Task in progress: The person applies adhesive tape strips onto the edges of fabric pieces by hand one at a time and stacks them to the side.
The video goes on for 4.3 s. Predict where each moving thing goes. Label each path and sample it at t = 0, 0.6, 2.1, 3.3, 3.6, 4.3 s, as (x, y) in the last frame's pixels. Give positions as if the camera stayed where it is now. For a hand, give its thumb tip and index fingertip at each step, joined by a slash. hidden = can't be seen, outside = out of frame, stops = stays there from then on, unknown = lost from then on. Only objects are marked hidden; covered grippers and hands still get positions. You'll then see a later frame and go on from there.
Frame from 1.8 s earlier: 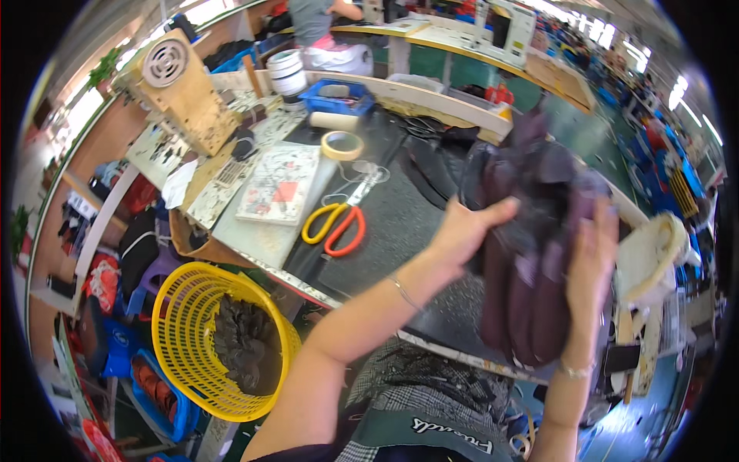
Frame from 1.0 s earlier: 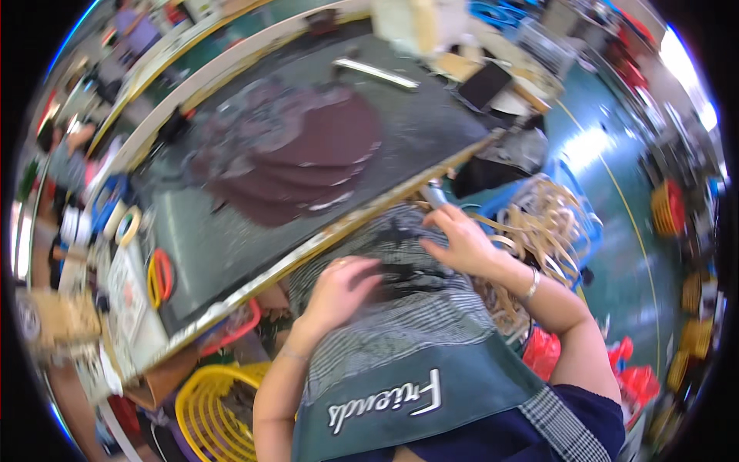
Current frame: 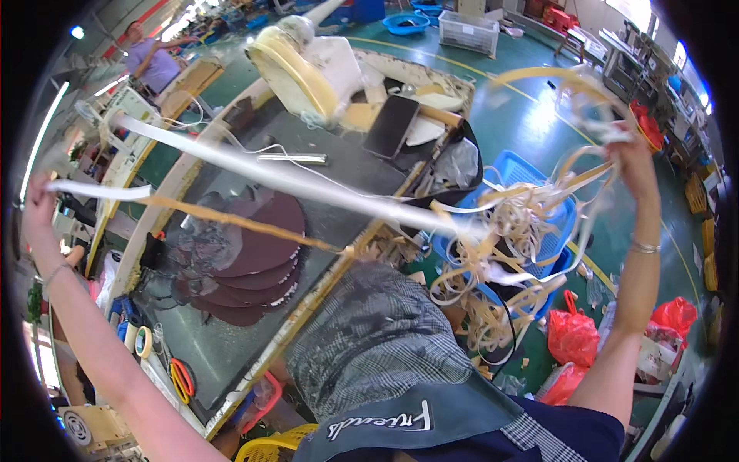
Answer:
long adhesive tape strip: (254, 223) (139, 317) (166, 302) (253, 260) (230, 258) (270, 172)
small stack of dark fabric pieces: (161, 285) (161, 285) (161, 285) (170, 269) (86, 257) (291, 291)
right hand: (609, 141)/(608, 125) (118, 264)/(104, 158) (220, 298)/(227, 296) (256, 263)/(252, 264) (233, 261)/(231, 263) (271, 170)/(282, 166)

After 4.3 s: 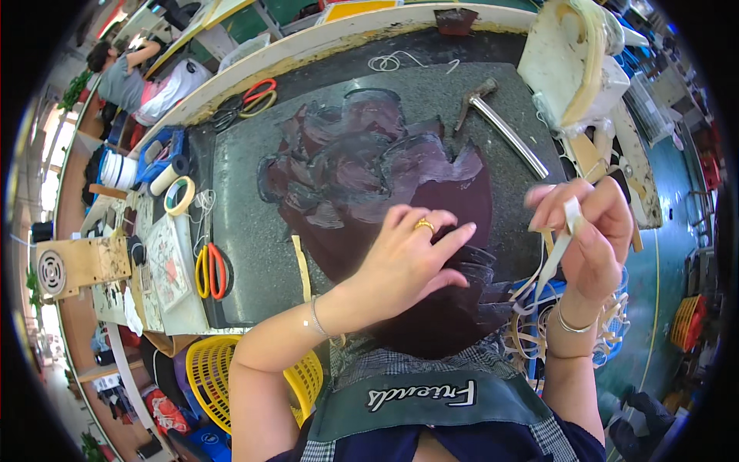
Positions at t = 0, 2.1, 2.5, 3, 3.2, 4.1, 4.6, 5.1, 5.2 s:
long adhesive tape strip: (568, 229) (392, 245) (413, 232) (406, 272) (407, 212) (403, 241) (400, 245) (383, 263) (401, 252)
maroon fabric piece: hidden (394, 302) (396, 295) (399, 296) (409, 309) (238, 266) stops
left hand: (454, 272)/(472, 228) (371, 276)/(369, 244) (367, 265)/(367, 240) (376, 250)/(364, 247) (369, 290)/(362, 273) (365, 269)/(369, 255) (363, 256)/(362, 235) (369, 271)/(367, 263) (366, 265)/(358, 244)
right hand: (582, 244)/(581, 235) (372, 248)/(374, 241) (441, 239)/(445, 213) (432, 266)/(420, 256) (416, 217)/(418, 212) (416, 246)/(418, 235) (409, 247)/(409, 244) (407, 270)/(407, 263) (425, 252)/(423, 244)

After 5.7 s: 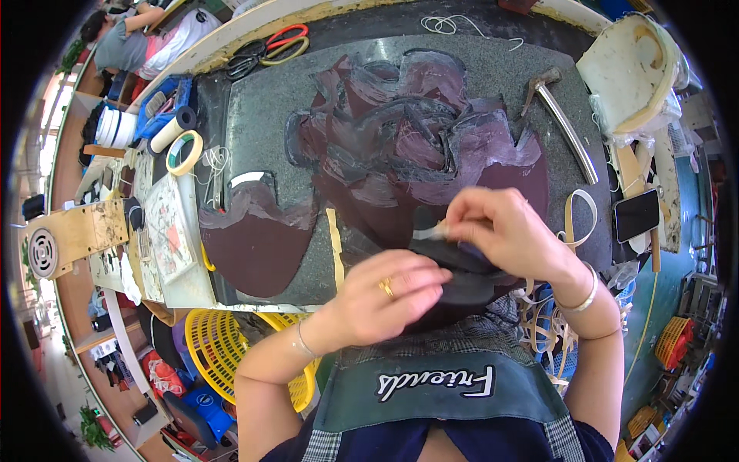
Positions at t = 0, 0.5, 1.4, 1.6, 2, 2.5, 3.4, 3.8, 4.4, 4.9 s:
long adhesive tape strip: (436, 232) (433, 245) (464, 227) (456, 228) (456, 234) (464, 248) (465, 240) (514, 190) (448, 266) (446, 256)
maroon fabric piece: (456, 283) (438, 291) (435, 281) (438, 293) (448, 287) (449, 288) (274, 254) stops
maroon fabric piece: hidden hidden hidden hidden hidden hidden (448, 293) (454, 292) (433, 300) (438, 297)
left hand: (428, 306)/(441, 300) (425, 269)/(427, 220) (412, 241)/(416, 213) (419, 245)/(426, 222) (430, 246)/(433, 226) (430, 289)/(445, 278) (424, 256)/(425, 239) (420, 282)/(433, 280) (432, 275)/(433, 253) (425, 264)/(427, 237)
right hand: (461, 222)/(463, 221) (449, 246)/(446, 243) (517, 216)/(518, 207) (492, 239)/(485, 203) (486, 235)/(485, 229) (485, 241)/(486, 233) (464, 244)/(462, 234) (489, 174)/(485, 183) (460, 260)/(449, 260) (473, 255)/(467, 252)

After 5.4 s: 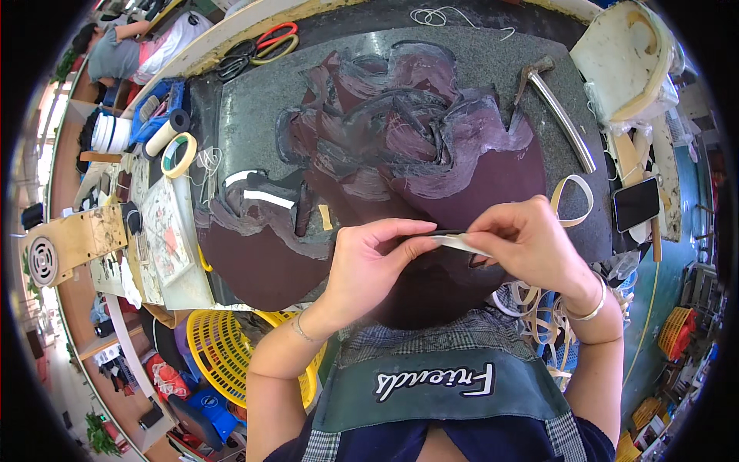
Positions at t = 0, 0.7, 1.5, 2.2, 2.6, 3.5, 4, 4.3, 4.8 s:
long adhesive tape strip: (460, 244) (469, 250) (474, 275) (584, 203) (446, 238) (468, 226) (483, 259) (475, 265) (459, 244)
maroon fabric piece: (433, 289) (444, 295) (274, 236) (255, 227) stops
maroon fabric piece: hidden hidden hidden (459, 273) (446, 293) (452, 287) (452, 293) (456, 294) (456, 299)
left hand: (423, 246)/(428, 221) (444, 251)/(422, 239) (267, 185)/(232, 147) (434, 207)/(443, 172) (420, 255)/(433, 198) (435, 231)/(441, 204) (444, 236)/(449, 214) (441, 242)/(453, 237) (441, 252)/(455, 246)
right hand: (477, 238)/(478, 239) (483, 258)/(483, 250) (504, 280)/(504, 261) (573, 211)/(578, 207) (469, 235)/(467, 228) (485, 226)/(491, 222) (512, 283)/(519, 273) (488, 251)/(484, 240) (469, 245)/(466, 237)

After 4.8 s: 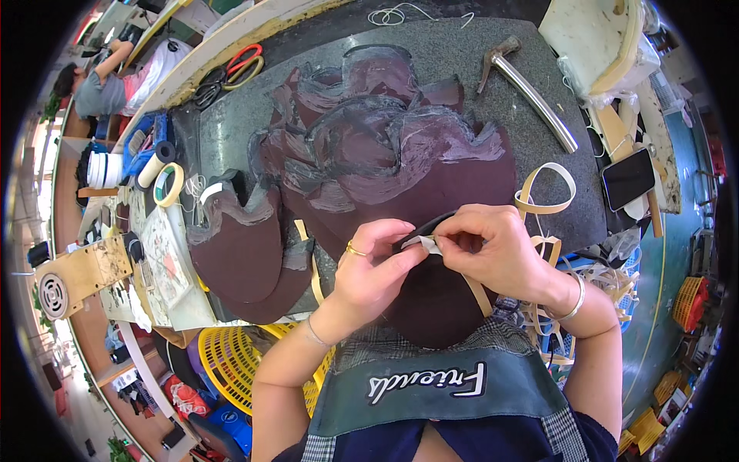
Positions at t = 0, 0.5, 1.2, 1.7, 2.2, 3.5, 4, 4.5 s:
long adhesive tape strip: (433, 245) (433, 241) (450, 238) (469, 237) (461, 264) (462, 168) (450, 240) (415, 235)
maroon fabric piece: (436, 300) (439, 298) (436, 294) (441, 291) (444, 297) (239, 209) stops
maroon fabric piece: hidden hidden hidden hidden hidden (436, 263) (434, 289) (431, 292)
left hand: (417, 254)/(427, 247) (413, 245)/(401, 206) (412, 244)/(409, 228) (409, 243)/(415, 220) (428, 221)/(412, 219) (406, 210)/(409, 198) (413, 246)/(408, 208) (403, 246)/(407, 212)
right hand: (442, 245)/(439, 237) (448, 239)/(450, 224) (484, 224)/(479, 216) (492, 243)/(495, 235) (499, 278)/(494, 263) (479, 172)/(478, 175) (471, 214)/(463, 215) (439, 227)/(441, 223)

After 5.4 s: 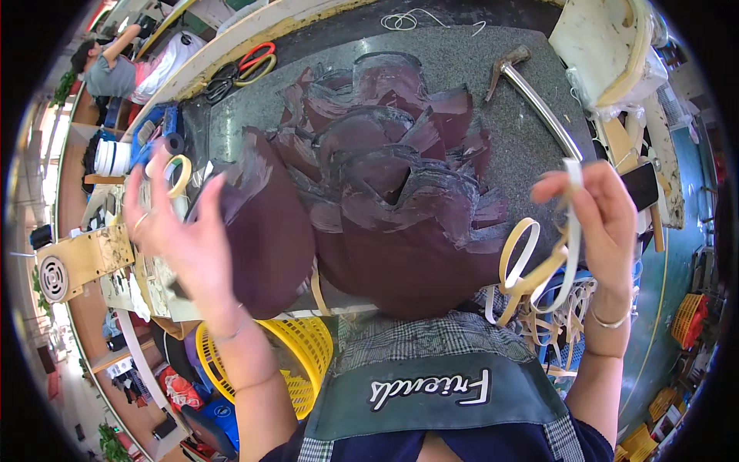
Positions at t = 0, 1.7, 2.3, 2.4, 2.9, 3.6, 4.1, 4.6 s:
long adhesive tape strip: (573, 214) (407, 245) (453, 243) (463, 264) (470, 167) (489, 138) (394, 247) (431, 228)
maroon fabric piece: (416, 254) (415, 294) (430, 293) (433, 295) (220, 237) stops
maroon fabric piece: hidden hidden hidden hidden (401, 250) (419, 297) (406, 296) (397, 290)
left hand: (231, 165)/(190, 134) (407, 258)/(408, 222) (423, 244)/(403, 240) (421, 245)/(397, 245) (363, 177)/(363, 145) (403, 266)/(416, 232) (394, 274)/(389, 224) (381, 247)/(384, 220)
right hand: (564, 189)/(562, 188) (420, 249)/(418, 245) (480, 254)/(486, 249) (492, 273)/(496, 270) (477, 164)/(483, 171) (481, 138)/(476, 139) (416, 245)/(416, 238) (498, 209)/(505, 206)

